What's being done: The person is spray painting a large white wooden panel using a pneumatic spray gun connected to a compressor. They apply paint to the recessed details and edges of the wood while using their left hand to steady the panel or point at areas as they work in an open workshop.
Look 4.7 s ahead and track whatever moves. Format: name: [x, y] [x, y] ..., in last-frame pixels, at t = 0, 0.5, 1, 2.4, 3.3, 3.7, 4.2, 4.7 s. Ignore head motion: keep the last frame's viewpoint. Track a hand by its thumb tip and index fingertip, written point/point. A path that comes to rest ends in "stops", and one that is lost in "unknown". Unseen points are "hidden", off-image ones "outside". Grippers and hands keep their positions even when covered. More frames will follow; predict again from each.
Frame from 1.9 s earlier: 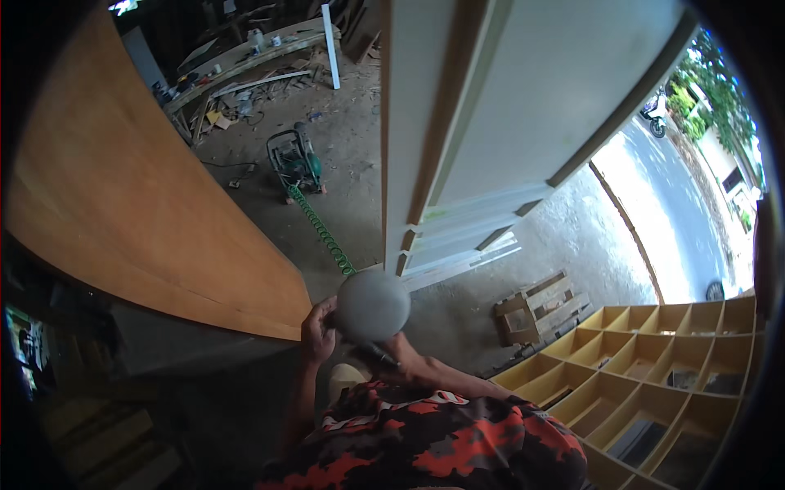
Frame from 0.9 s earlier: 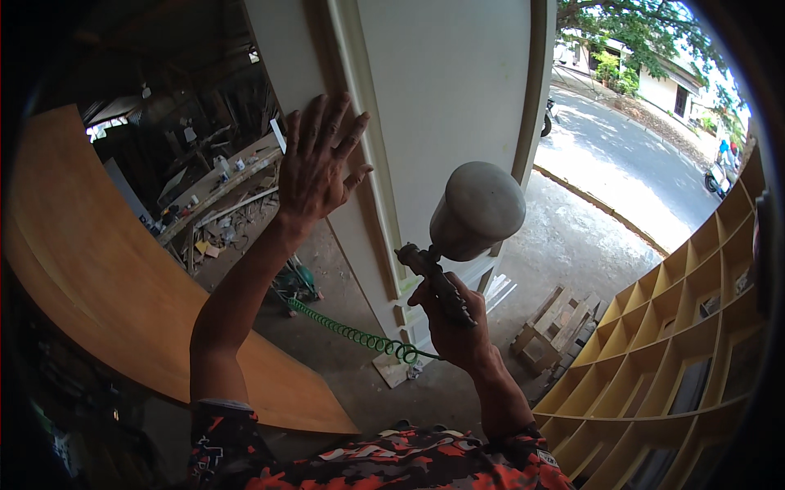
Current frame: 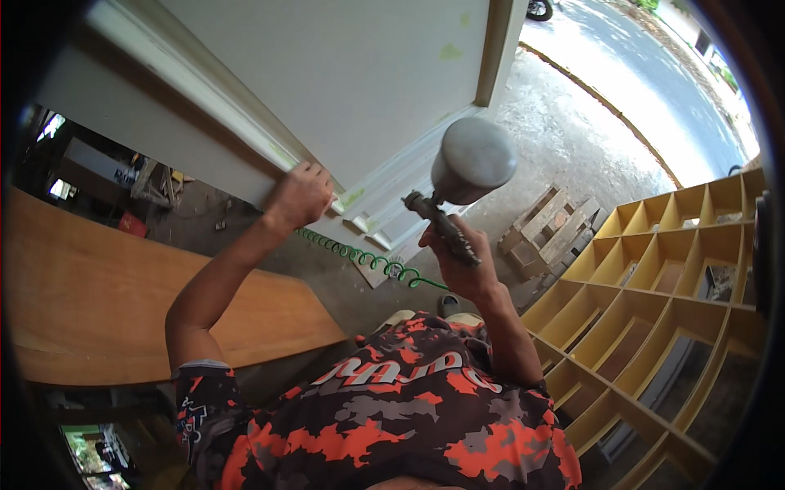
metal spray gun with paint cup: [456, 190] [410, 208] [426, 200] [494, 199] [502, 167] [512, 141] [542, 47] hidden
green coiled air hose: [365, 258] [390, 252] [401, 256] [410, 257] [427, 240] [432, 230] [451, 199] [513, 167]
left hand: [333, 201]/[320, 193] [373, 232]/[363, 202] [388, 223]/[381, 188] [395, 169]/[405, 142] [446, 142]/[460, 109] [456, 125]/[471, 115] [470, 16]/outside unknown
right hand: [428, 236]/[430, 234] [403, 250]/[409, 247] [415, 240]/[421, 240] [468, 233]/[467, 235] [476, 193]/[477, 196] [487, 159]/[484, 164] [504, 77]/[500, 80] unknown

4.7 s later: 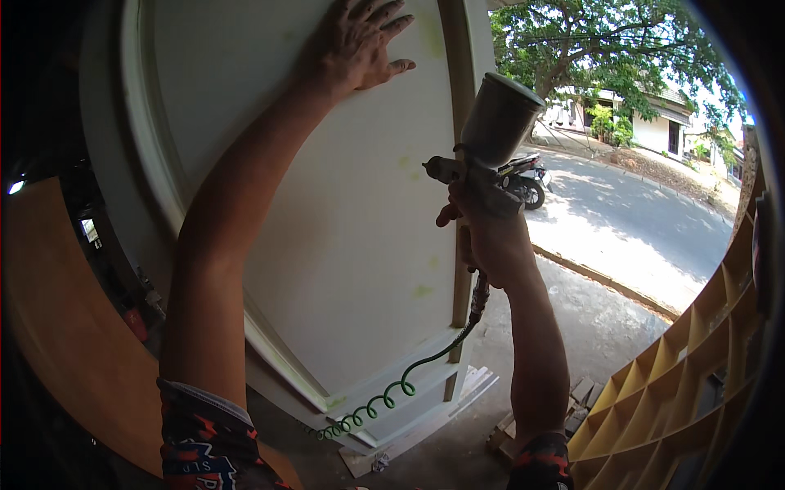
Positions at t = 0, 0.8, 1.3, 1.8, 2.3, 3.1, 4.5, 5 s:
metal spray gun with paint cup: [488, 145] outside outside outside [353, 244] [400, 410] [385, 421] [439, 389]
green coiled air hose: [390, 397] [395, 427] [401, 440] [417, 448] [356, 454] [376, 460] [373, 453] [391, 459]
left hand: [411, 61]/[403, 13] outside outside [228, 1]/outside [306, 324]/[251, 271] [366, 458]/[349, 433] outside outside
right hand: [456, 185]/[445, 181] outside/[395, 9] outside outside [347, 318]/[339, 319] [398, 450]/[400, 448] [389, 456]/[394, 455] [426, 424]/[431, 429]

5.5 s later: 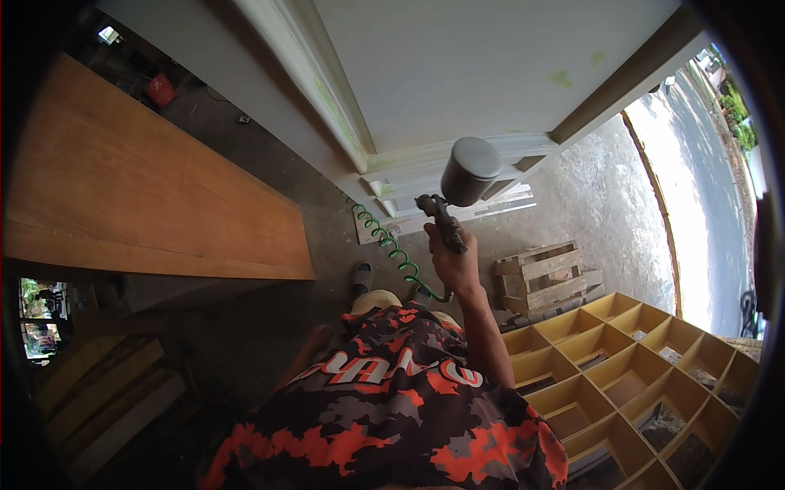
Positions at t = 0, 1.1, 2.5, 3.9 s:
metal spray gun with paint cup: [461, 187] [440, 195] [595, 193] [587, 181]
green coiled air hose: [392, 250] [396, 246] [435, 232] [438, 239]
right hand: [429, 228]/[434, 236] [417, 245]/[422, 243] [566, 181]/[557, 186] [551, 187]/[547, 190]

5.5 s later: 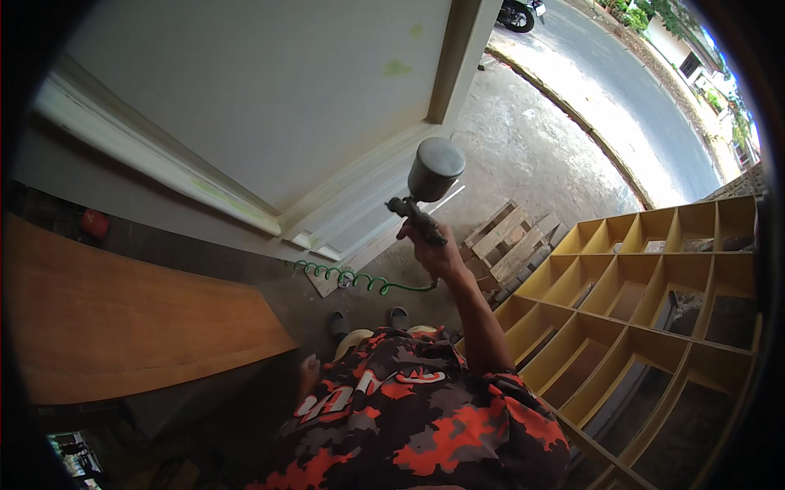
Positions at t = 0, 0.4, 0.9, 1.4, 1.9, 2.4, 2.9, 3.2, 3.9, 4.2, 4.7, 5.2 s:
metal spray gun with paint cup: [427, 186] [348, 250] [336, 257] [331, 255] [373, 209] [506, 96] [467, 90] [511, 79] [496, 75] [540, 60] [508, 47] [516, 39]
green coiled air hose: [356, 278] [298, 271] [299, 271] [297, 271] [343, 285] [364, 254] [361, 256] [364, 247] [364, 256] [370, 243] [368, 250] [365, 251]
left hand: [315, 347]/[315, 342] [321, 272]/[326, 264] [313, 282]/[320, 277] [309, 282]/[316, 277] [303, 277]/[305, 263] [295, 319]/[300, 313] [294, 331]/[299, 326] [296, 333]/[301, 329] [301, 330]/[304, 327] stops
right hand: [409, 226]/[409, 227] [353, 298]/[353, 288] [346, 305]/[348, 296] [344, 304]/[342, 294] [365, 263]/[367, 254] [468, 125]/[462, 142] [438, 134]/[438, 146] [470, 108]/[470, 130] [457, 121]/[460, 141] [490, 90]/[487, 111] [471, 92]/[472, 115] [482, 81]/[479, 103]

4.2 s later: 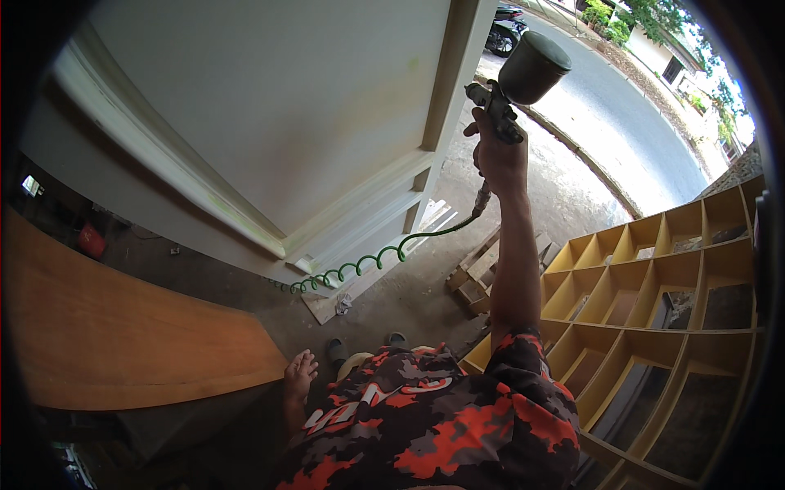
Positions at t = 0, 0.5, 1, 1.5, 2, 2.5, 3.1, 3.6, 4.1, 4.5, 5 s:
metal spray gun with paint cup: [518, 83] [488, 75] [495, 67] [524, 73] [494, 76] [508, 111] [502, 137] [499, 115] [569, 26] outside outside
green coiled air hose: [370, 261] [370, 265] [367, 266] [371, 262] [362, 274] [333, 287] [334, 286] [308, 292] [353, 293] stops
left hand: [305, 354]/[307, 351] [306, 353]/[308, 350] [307, 355]/[308, 351] [309, 354]/[310, 350] [312, 352]/[313, 349] [325, 353]/[326, 350] [330, 358]/[330, 355] [333, 323]/[302, 301] [340, 306]/[330, 306] [349, 311]/[334, 317] [345, 309]/[333, 315]
right hand: [474, 114]/[473, 134] [457, 118]/[459, 138] [466, 107]/[465, 128] [482, 100]/[481, 124] [461, 130]/[457, 138] [476, 147]/[472, 164] [481, 160]/[478, 180] [481, 154]/[475, 160] [544, 69]/[531, 74] [524, 4]/[520, 26] outside/[492, 18]

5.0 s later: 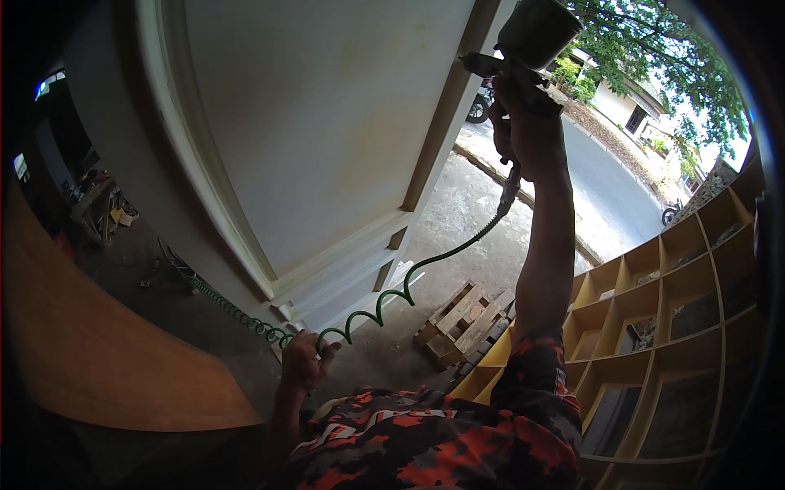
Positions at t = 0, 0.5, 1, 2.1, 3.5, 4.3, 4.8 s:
metal spray gun with paint cup: [522, 51] [533, 48] [562, 44] [534, 52] [550, 23] [583, 55] [566, 38]
green coiled air hose: [347, 331] [351, 326] [355, 319] [351, 328] [356, 315] [361, 275] [361, 265]
left hand: [338, 348]/[325, 353] [343, 345]/[328, 348] [345, 343]/[332, 347] [342, 347]/[329, 348] [344, 346]/[335, 344] [336, 330]/[333, 328] [340, 326]/[337, 323]
right hand: [496, 82]/[491, 104] [517, 69]/[507, 93] [523, 56]/[516, 79] [517, 84]/[508, 108] [538, 39]/[527, 61] outside outside

